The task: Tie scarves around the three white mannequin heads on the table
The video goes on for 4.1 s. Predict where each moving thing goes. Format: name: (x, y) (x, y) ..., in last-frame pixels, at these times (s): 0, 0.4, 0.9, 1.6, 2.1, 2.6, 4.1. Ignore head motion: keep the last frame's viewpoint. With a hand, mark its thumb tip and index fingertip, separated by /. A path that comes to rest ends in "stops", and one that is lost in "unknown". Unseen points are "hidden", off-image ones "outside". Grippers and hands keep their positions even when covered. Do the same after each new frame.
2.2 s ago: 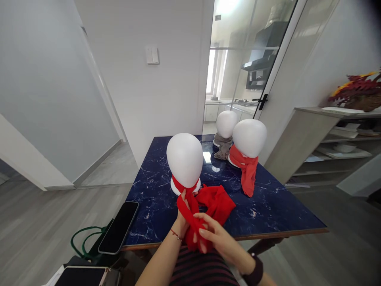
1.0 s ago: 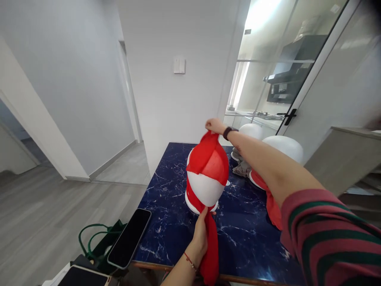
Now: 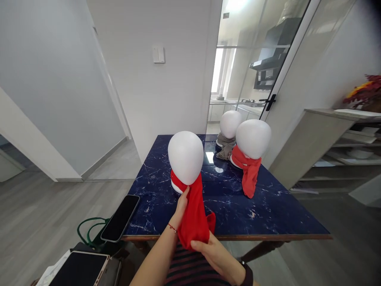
bright red scarf: (193, 208) (195, 215) (205, 214) (207, 211) (187, 210) (188, 209) (184, 206)
left hand: (189, 186)/(195, 189) (194, 188)/(197, 190) (198, 192)/(197, 185) (196, 196)/(195, 191) (183, 197)/(190, 200) (192, 200)/(198, 208) (175, 208)/(181, 193)
right hand: (193, 245)/(188, 227) (197, 246)/(181, 250) (212, 218)/(200, 219) (209, 218)/(205, 213) (188, 212)/(186, 204) (179, 222)/(176, 219) (190, 208)/(187, 201)

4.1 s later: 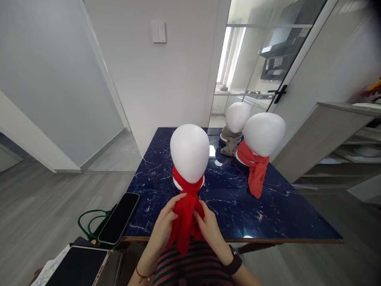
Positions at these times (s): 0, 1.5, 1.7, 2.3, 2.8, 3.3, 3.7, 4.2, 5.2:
bright red scarf: (188, 208) (189, 208) (193, 205) (187, 200) (192, 203) (186, 202) (188, 204) (190, 201) (190, 192)
left hand: (178, 212)/(184, 195) (186, 201)/(188, 193) (187, 200)/(188, 191) (187, 198)/(187, 191) (186, 198)/(187, 191) (185, 196)/(185, 190) (185, 194)/(185, 189) stops
right hand: (195, 210)/(191, 202) (197, 207)/(193, 204) (207, 195)/(206, 194) (190, 206)/(186, 192) (193, 199)/(192, 200) (193, 199)/(184, 189) (192, 196)/(186, 188) (190, 190)/(187, 187) (199, 197)/(194, 190)

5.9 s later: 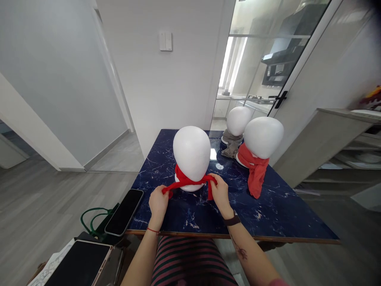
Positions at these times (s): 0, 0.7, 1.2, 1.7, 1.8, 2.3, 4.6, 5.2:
bright red scarf: (188, 182) (189, 201) (190, 204) (191, 210) (284, 208) stops
white mannequin head: (192, 153) (192, 153) (192, 153) (192, 153) (192, 153) (191, 153) (295, 162) (282, 164)
left hand: (169, 190)/(171, 192) (186, 191)/(185, 191) (190, 198)/(188, 194) (181, 210)/(183, 206) (172, 183)/(175, 182) (178, 172)/(179, 170) (255, 184)/(256, 179) (219, 223)/(224, 219)
right hand: (211, 180)/(207, 175) (194, 199)/(194, 199) (194, 213)/(192, 201) (208, 198)/(203, 188) (208, 180)/(204, 171) (206, 179)/(199, 169) unknown

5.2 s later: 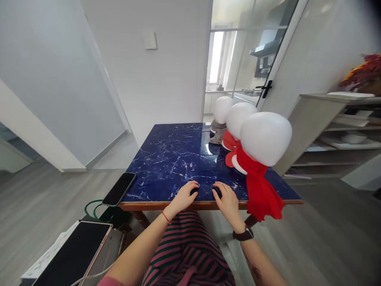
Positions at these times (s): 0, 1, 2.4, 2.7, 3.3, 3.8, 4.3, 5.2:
left hand: (197, 192)/(202, 189) (128, 191)/(112, 185) (124, 203)/(102, 192) (124, 216)/(108, 210) (153, 230)/(157, 227) (176, 213)/(178, 216) (186, 161)/(180, 172) (172, 166)/(178, 161)
right hand: (215, 189)/(213, 185) (202, 192)/(202, 185) (120, 206)/(116, 202) (118, 202)/(119, 195) (136, 176)/(139, 178) (134, 178)/(136, 180) (138, 170)/(140, 177) (159, 160)/(158, 154)

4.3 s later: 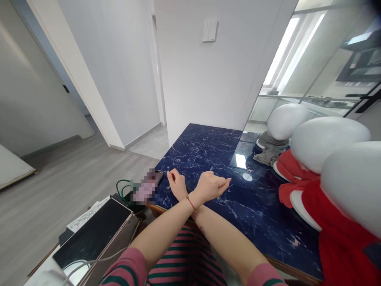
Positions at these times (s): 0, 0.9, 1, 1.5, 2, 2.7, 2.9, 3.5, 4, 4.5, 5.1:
left hand: (229, 181)/(216, 191) (211, 183)/(219, 180) (211, 187)/(220, 186) (217, 201)/(221, 201) (218, 203)/(221, 204) (212, 205)/(219, 212) (213, 206)/(220, 212) (216, 211)/(225, 216) (213, 210)/(221, 215) (213, 212)/(221, 216) outside
right hand: (169, 172)/(169, 179) (193, 168)/(193, 160) (181, 171)/(179, 163) (146, 191)/(149, 181) (146, 190)/(148, 181) (153, 181)/(153, 175) (163, 172)/(162, 169) (160, 174)/(157, 178) (147, 188)/(144, 184) (156, 176)/(152, 172) (178, 187)/(173, 184)

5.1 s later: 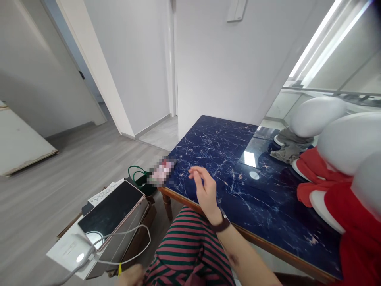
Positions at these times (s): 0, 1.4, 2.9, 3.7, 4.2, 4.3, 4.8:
right hand: (196, 173)/(191, 170) (240, 241)/(235, 235) (248, 197)/(244, 195) stops

